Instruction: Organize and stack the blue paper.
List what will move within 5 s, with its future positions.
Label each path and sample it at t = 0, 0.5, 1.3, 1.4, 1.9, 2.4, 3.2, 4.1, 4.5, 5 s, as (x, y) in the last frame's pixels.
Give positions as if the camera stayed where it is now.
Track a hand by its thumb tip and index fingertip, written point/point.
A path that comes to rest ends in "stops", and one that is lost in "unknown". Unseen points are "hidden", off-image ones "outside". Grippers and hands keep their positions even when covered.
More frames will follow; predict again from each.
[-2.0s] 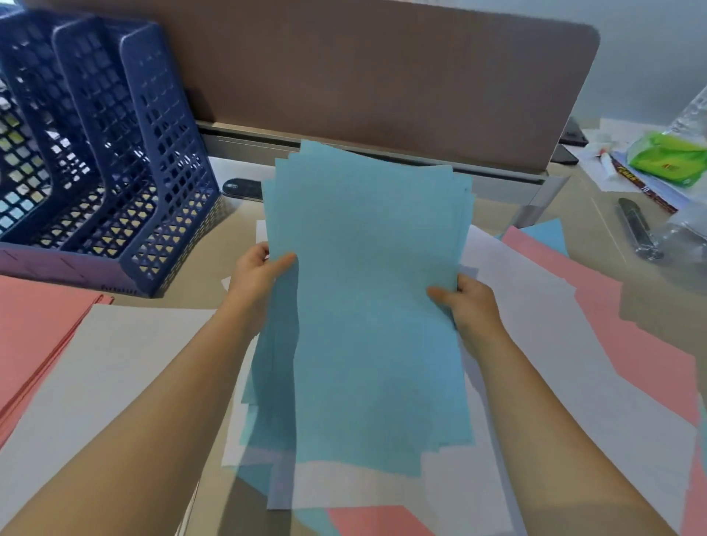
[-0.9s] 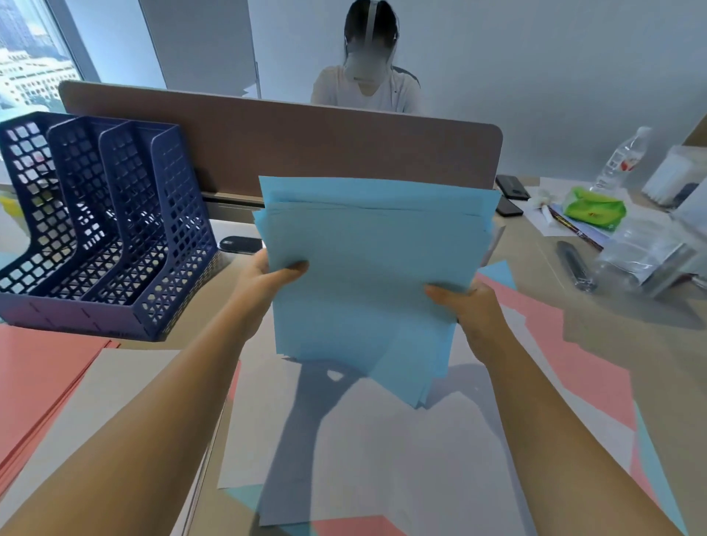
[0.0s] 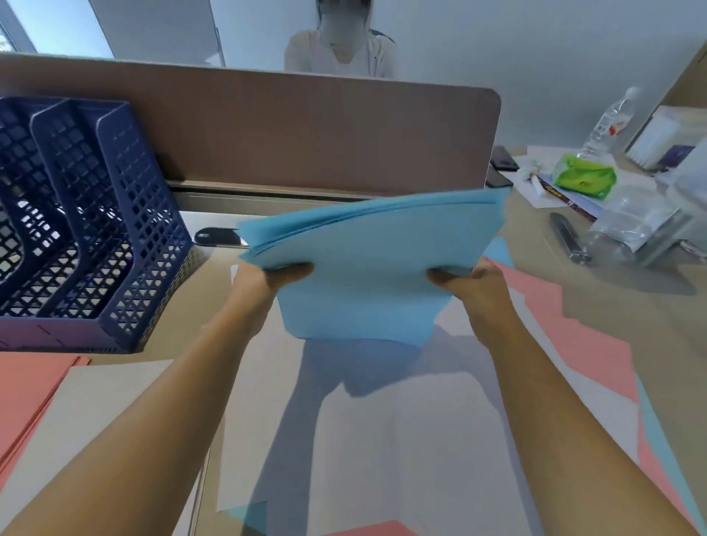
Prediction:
stack of blue paper: (367, 274) (376, 274) (397, 282) (376, 268) (382, 249) (372, 253) (374, 256) (339, 262) (170, 364) outside
left hand: (317, 272)/(305, 237) (319, 263)/(320, 238) (329, 286)/(333, 271) (331, 278)/(330, 251) (336, 214)/(338, 190) (328, 215)/(324, 189) (329, 284)/(326, 258) (263, 292)/(267, 287) (47, 447)/(66, 411) outside
right hand: (420, 274)/(429, 248) (427, 264)/(429, 247) (413, 301)/(421, 285) (422, 292)/(427, 274) (443, 226)/(453, 205) (433, 209)/(438, 194) (412, 273)/(417, 256) (394, 263)/(391, 253) (263, 328)/(248, 325) outside

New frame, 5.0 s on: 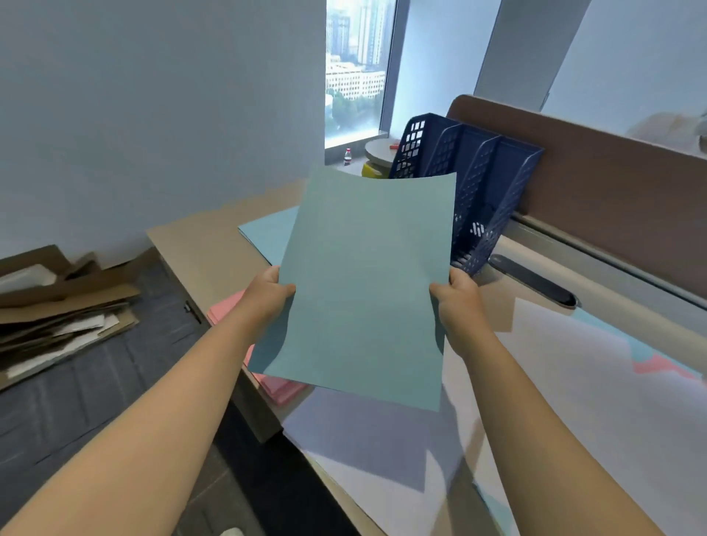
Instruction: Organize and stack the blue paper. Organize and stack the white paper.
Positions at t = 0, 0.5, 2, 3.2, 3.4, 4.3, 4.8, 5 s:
stack of blue paper: (362, 282) (277, 221) (304, 226) hidden hidden hidden hidden hidden
stack of white paper: (597, 425) (597, 425) (597, 425) (597, 425) (597, 425) (633, 514) (615, 503) (607, 488)
left hand: (294, 284)/(305, 271) (228, 211)/(238, 208) (286, 209)/(295, 207) (520, 404)/(526, 384) (556, 413)/(554, 378) (614, 440)/(576, 385) (601, 447)/(555, 390) (603, 444)/(556, 400)
right hand: (430, 288)/(423, 277) (325, 229)/(320, 224) (329, 237)/(339, 239) outside outside outside outside (696, 495)/outside

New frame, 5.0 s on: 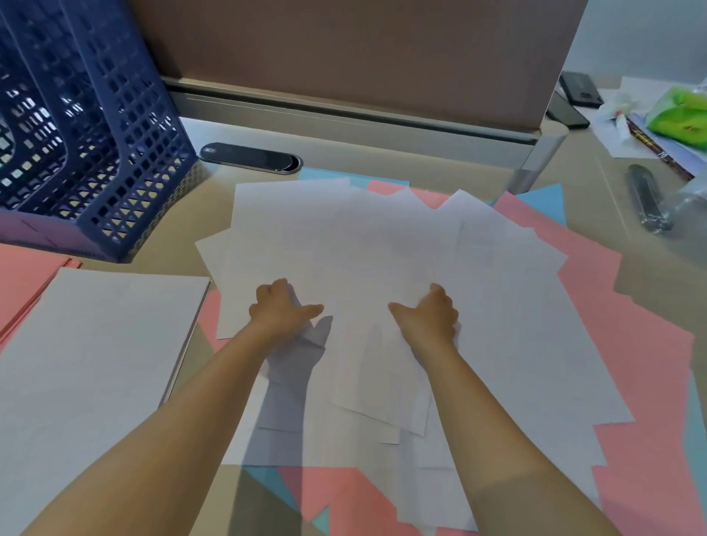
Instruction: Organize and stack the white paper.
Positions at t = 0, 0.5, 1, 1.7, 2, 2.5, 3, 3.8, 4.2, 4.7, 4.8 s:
stack of white paper: (370, 320) (370, 322) (400, 329) (441, 323) (371, 303) (361, 324) (334, 319) (314, 301) (349, 315) (358, 324) (350, 323)
left hand: (318, 300)/(282, 280) (269, 327)/(277, 326) (330, 347)/(326, 336) (413, 326)/(419, 326) (312, 308)/(319, 311) (329, 325)/(285, 283) (272, 304)/(240, 298) (222, 296)/(227, 289) (267, 310)/(258, 306) (287, 317)/(272, 308) (282, 317)/(253, 306)
right hand: (392, 300)/(434, 284) (451, 319)/(484, 309) (507, 339)/(528, 334) (512, 352)/(514, 351) (471, 329)/(508, 312) (404, 321)/(452, 302) (380, 318)/(408, 308) (393, 278)/(391, 278) (451, 319)/(472, 314) (452, 320)/(479, 313) (434, 321)/(465, 314)

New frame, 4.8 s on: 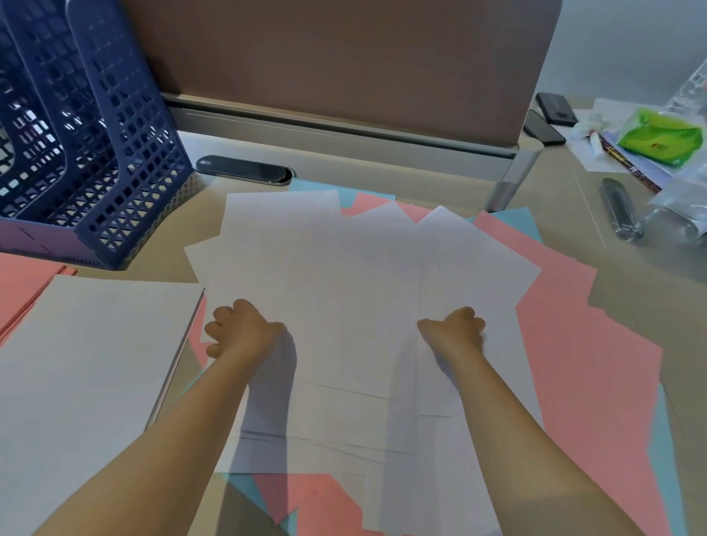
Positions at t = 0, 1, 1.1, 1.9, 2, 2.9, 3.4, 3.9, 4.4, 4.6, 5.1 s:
stack of white paper: (342, 332) (274, 327) (264, 326) (301, 321) (306, 320) (356, 326) (337, 315) (365, 356) (355, 340) (325, 337) (310, 310)
left hand: (276, 322)/(247, 312) (195, 319)/(199, 310) (184, 320)/(187, 311) (221, 308)/(226, 301) (242, 306)/(248, 303) (287, 275)/(280, 273) (267, 273)/(262, 275) (307, 295)/(298, 300) (296, 292)/(294, 268) (253, 276)/(256, 268) (235, 260)/(242, 262)
right hand: (423, 325)/(452, 318) (370, 315)/(383, 307) (359, 329)/(402, 309) (407, 297)/(411, 307) (385, 279)/(391, 292) (453, 300)/(464, 298) (446, 321)/(443, 318) (477, 341)/(481, 346) (443, 336)/(448, 339) (430, 309)/(433, 316) (401, 300)/(405, 293)

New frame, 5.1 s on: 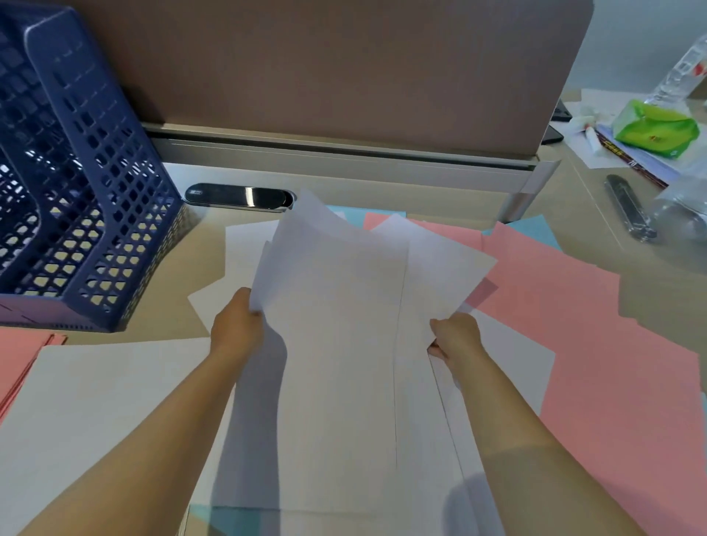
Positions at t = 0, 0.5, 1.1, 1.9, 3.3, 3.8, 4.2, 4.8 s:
stack of white paper: (337, 354) (338, 351) (332, 339) (313, 327) (391, 404) (393, 378) (304, 393) (303, 390)
left hand: (248, 307)/(255, 308) (240, 318)/(241, 311) (239, 299)/(237, 288) (238, 296)/(240, 291) (332, 369)/(334, 366) (322, 370)/(314, 342) (204, 405)/(195, 383) (214, 386)/(201, 372)
right hand: (430, 329)/(438, 326) (429, 319)/(458, 308) (451, 308)/(458, 320) (398, 290)/(399, 286) (456, 367)/(497, 350) (467, 356)/(491, 328) (399, 343)/(403, 321) (417, 339)/(418, 340)

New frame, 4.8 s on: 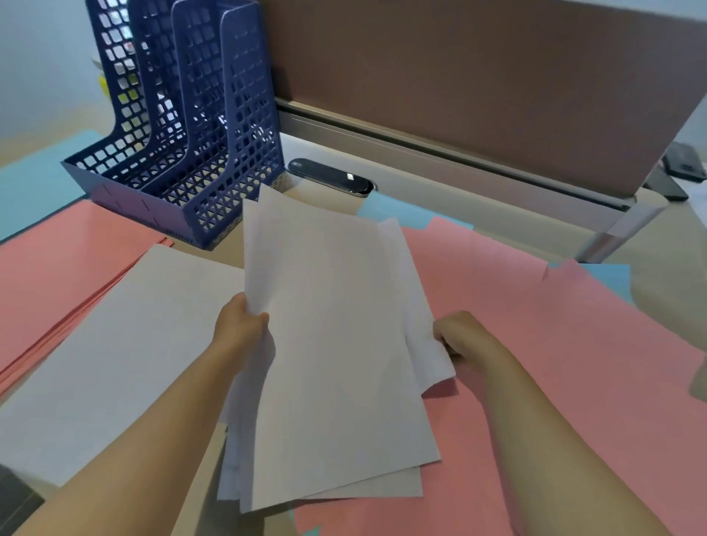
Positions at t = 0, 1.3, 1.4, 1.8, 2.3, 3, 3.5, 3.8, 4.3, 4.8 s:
stack of white paper: (329, 343) (436, 185) (433, 207) (438, 207) (452, 201) (440, 233) (442, 234) (441, 233) (435, 229) (433, 229)
left hand: (261, 312)/(256, 299) (356, 181)/(349, 139) (361, 185)/(356, 142) (364, 162)/(365, 135) (387, 256)/(390, 229) (373, 81)/(370, 89) (379, 80)/(362, 70) (381, 217)/(384, 190) (371, 215)/(377, 183) (360, 247)/(368, 223)
right hand: (447, 338)/(447, 335) (503, 236)/(511, 204) (500, 231)/(511, 201) (509, 187)/(530, 164) (486, 256)/(501, 238) (533, 174)/(563, 140) (511, 217)/(531, 193) (487, 251)/(502, 229) (568, 191)/(652, 96) (487, 253)/(506, 235)

